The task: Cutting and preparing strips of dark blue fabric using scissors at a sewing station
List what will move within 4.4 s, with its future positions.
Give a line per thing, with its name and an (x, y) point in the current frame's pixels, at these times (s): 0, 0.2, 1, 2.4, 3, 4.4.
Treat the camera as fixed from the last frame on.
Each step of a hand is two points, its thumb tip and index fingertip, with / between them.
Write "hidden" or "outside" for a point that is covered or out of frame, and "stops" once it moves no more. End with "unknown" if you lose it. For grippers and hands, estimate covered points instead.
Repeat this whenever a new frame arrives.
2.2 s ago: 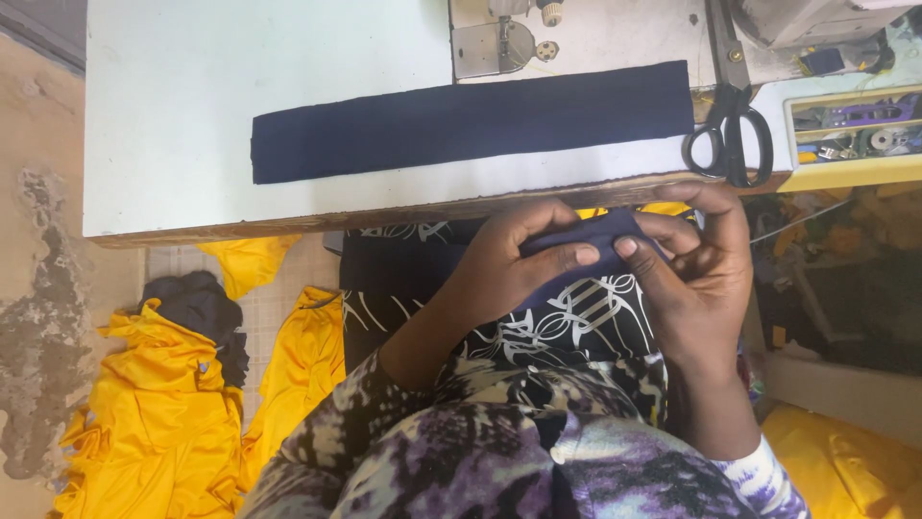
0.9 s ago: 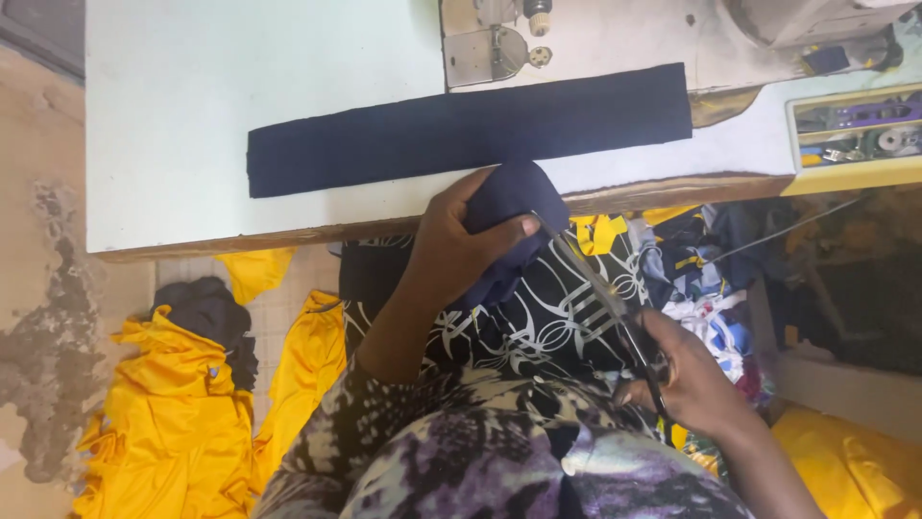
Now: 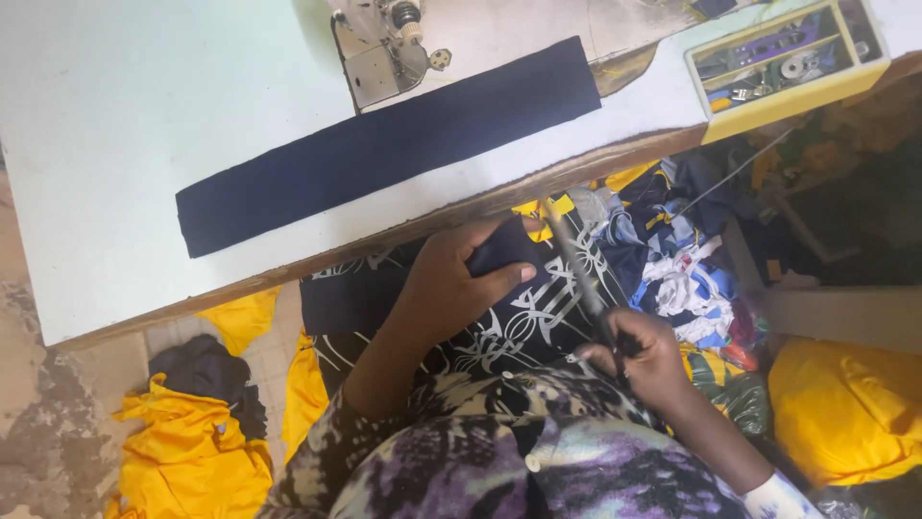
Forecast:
black-handled scissors: (594, 303) (636, 189) (529, 67) (529, 67) (529, 67) (129, 365)
dark blue fabric strip: (504, 251) (500, 243) (493, 242) (365, 168) (378, 167) (378, 149)
left hand: (533, 276)/(530, 238) (527, 251)/(528, 231) (439, 226)/(437, 161) (126, 257)/(153, 241) (174, 215)/(192, 219) (186, 220)/(191, 194)
right hand: (577, 352)/(605, 355) (616, 254)/(638, 264) (454, 222)/(466, 228) (608, 47)/(617, 47) (604, 71)/(618, 61) (284, 337)/(309, 386)

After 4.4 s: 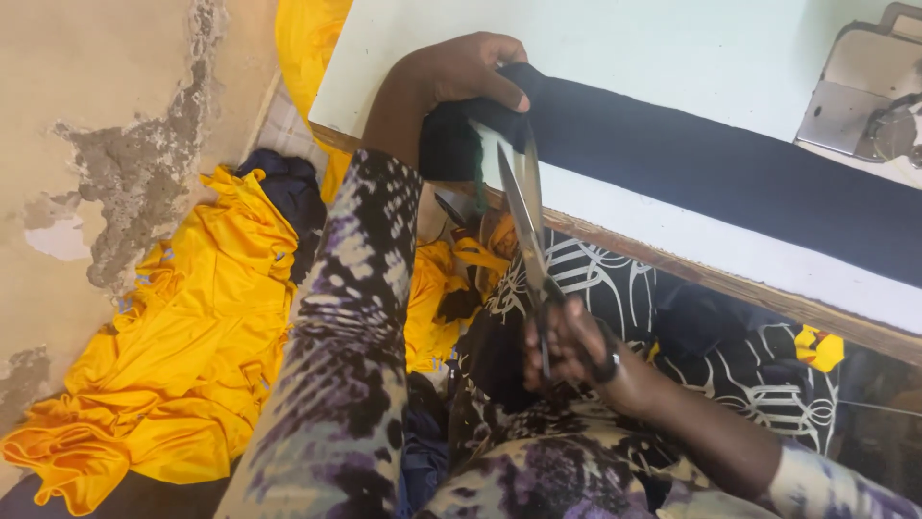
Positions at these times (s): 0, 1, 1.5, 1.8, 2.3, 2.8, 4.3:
black-handled scissors: (537, 267) (526, 194) (892, 377) outside outside stops
dark blue fabric strip: (706, 166) (725, 167) (777, 189) stops
dark blue fabric strip: hidden hidden hidden (708, 321) (734, 402) (670, 315) (590, 297)
left hand: (527, 110)/(526, 80) (525, 115)/(516, 96) (517, 271)/(526, 233) (691, 347)/(693, 282) (737, 371)/(718, 359) (589, 54)/(618, 43) (316, 130)/(321, 108)
right hand: (578, 303)/(530, 347) (510, 234)/(508, 267) (872, 482)/(864, 449) outside outside (837, 419)/(822, 427) (901, 381)/(887, 380)

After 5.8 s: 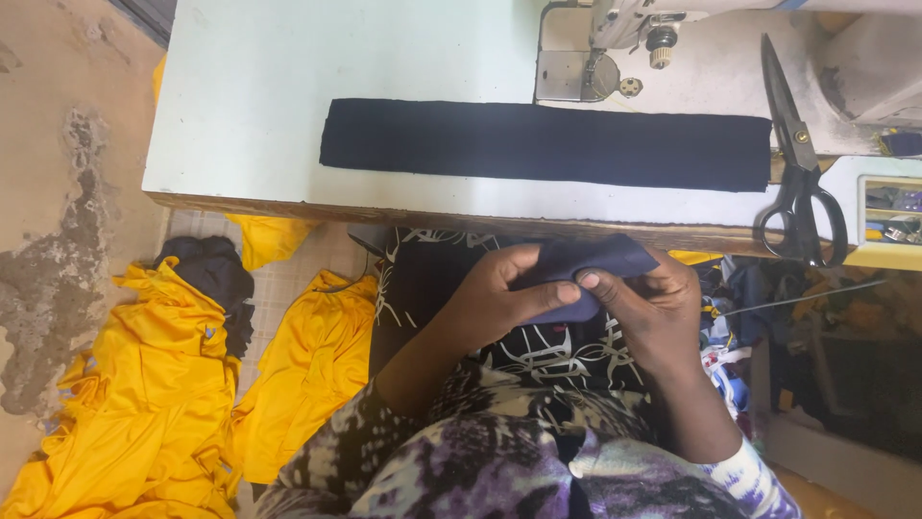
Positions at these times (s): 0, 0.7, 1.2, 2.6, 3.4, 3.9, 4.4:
black-handled scissors: (797, 161) (799, 193) (626, 347) (692, 309) (823, 159) hidden hidden
dark blue fabric strip: (583, 271) (534, 259) (530, 229) (538, 287) (555, 264) (635, 317) (590, 215)
left hand: (584, 283)/(589, 271) (532, 228)/(546, 222) (538, 220)/(538, 193) (543, 279)/(561, 265) (563, 228)/(583, 189) (527, 390)/(530, 387) (321, 287)/(329, 256)
right hand: (583, 272)/(586, 266) (779, 261)/(815, 260) (638, 431)/(642, 355) (663, 369)/(668, 355) (670, 228)/(648, 201) unknown

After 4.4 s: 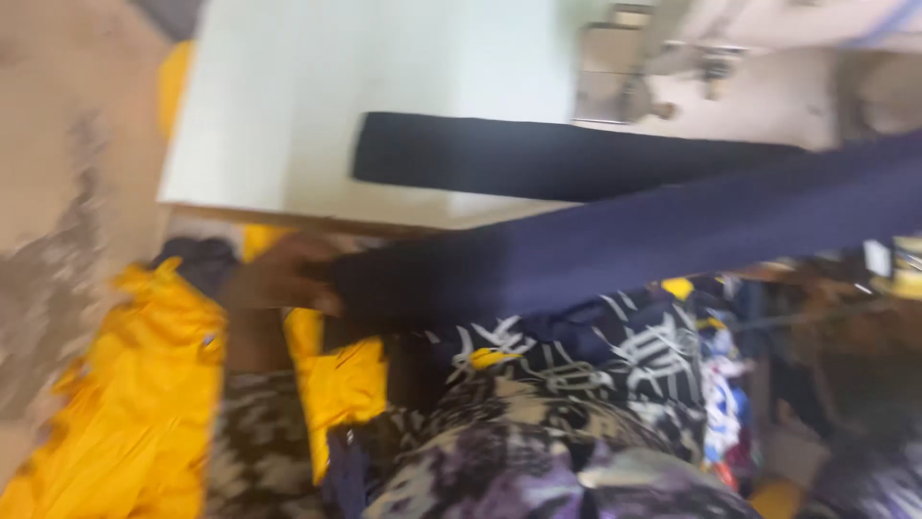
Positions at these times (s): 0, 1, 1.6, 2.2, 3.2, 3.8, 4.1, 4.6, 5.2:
black-handled scissors: hidden (853, 173) (730, 304) (354, 244) (340, 231) (349, 221) (550, 276) (836, 218) (842, 196)
dark blue fabric strip: (619, 238) (525, 168) (546, 162) (517, 156) (525, 158) (547, 159) (578, 163) stops
dark blue fabric strip: hidden hidden hidden hidden hidden hidden hidden (536, 328) (631, 360)
left hand: (344, 305)/(351, 273) (314, 122)/(319, 128) (340, 145)/(338, 143) (337, 140)/(335, 140) (338, 142)/(330, 142) (332, 138)/(338, 133) (317, 138)/(322, 133) (521, 333)/(511, 331) (631, 337)/(639, 326)

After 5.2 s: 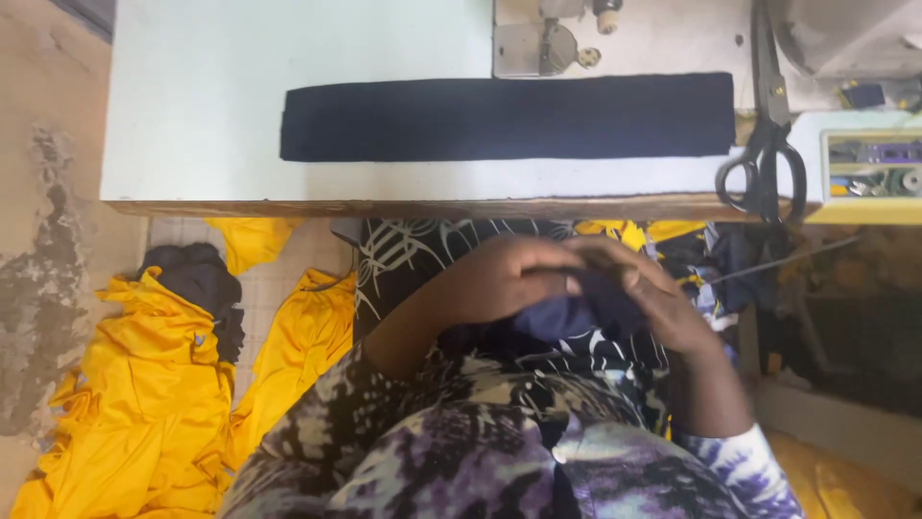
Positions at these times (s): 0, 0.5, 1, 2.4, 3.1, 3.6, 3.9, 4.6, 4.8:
black-handled scissors: (768, 123) (768, 123) (768, 123) (768, 123) (768, 123) (776, 118) (761, 217) (644, 301) (648, 319)
dark blue fabric strip: (569, 310) (467, 214) (372, 224) (409, 254) (521, 283) (574, 249) (567, 196) (590, 210) (603, 221)
left hand: (566, 287)/(579, 276) (373, 140)/(398, 129) (223, 171)/(220, 136) (287, 192)/(271, 210) (469, 247)/(483, 217) (610, 238)/(610, 237) (589, 181)/(590, 176) (605, 224)/(612, 203) (617, 245)/(623, 232)
right hand: (624, 259)/(563, 237) (558, 274)/(549, 258) (515, 332)/(503, 306) (551, 304)/(534, 291) (611, 277)/(604, 275) (755, 190)/(778, 170) (711, 274)/(728, 269) (615, 367)/(625, 336) (614, 380)/(626, 374)

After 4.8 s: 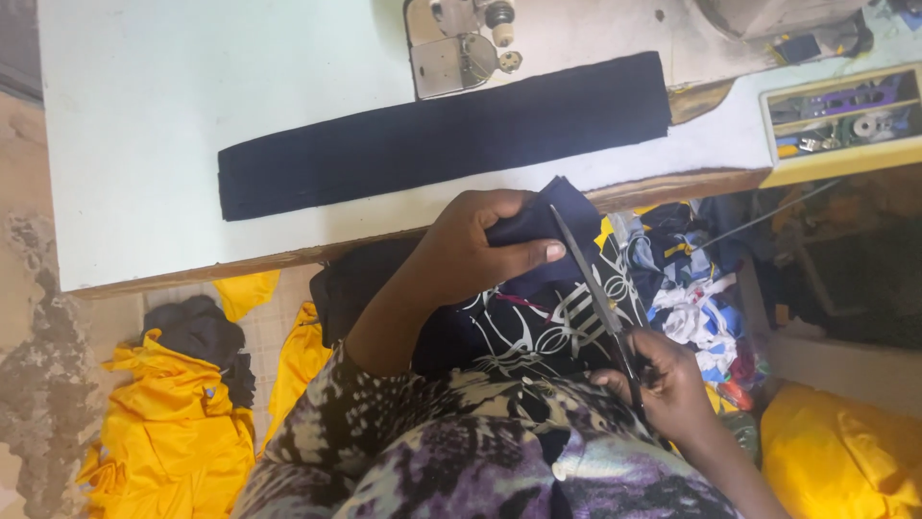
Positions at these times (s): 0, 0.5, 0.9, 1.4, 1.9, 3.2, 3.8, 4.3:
black-handled scissors: (609, 317) (708, 243) (718, 80) (591, 137) (591, 137) (631, 100) (326, 305) (178, 277)
dark blue fabric strip: (540, 231) (536, 238) (475, 282) (524, 242) (565, 197) (394, 153) (365, 159) (329, 161)
left hand: (557, 254)/(563, 238) (572, 250)/(593, 208) (477, 214)/(516, 178) (487, 268)/(505, 242) (315, 389)/(344, 336) (191, 166)/(202, 173) (213, 171)/(216, 148) (212, 179)/(215, 157)
right hand: (597, 377)/(609, 369) (657, 306)/(666, 307) (725, 147)/(762, 129) (602, 185)/(614, 158) outside (730, 189)/(754, 167) (483, 319)/(468, 335) (273, 283)/(280, 321)

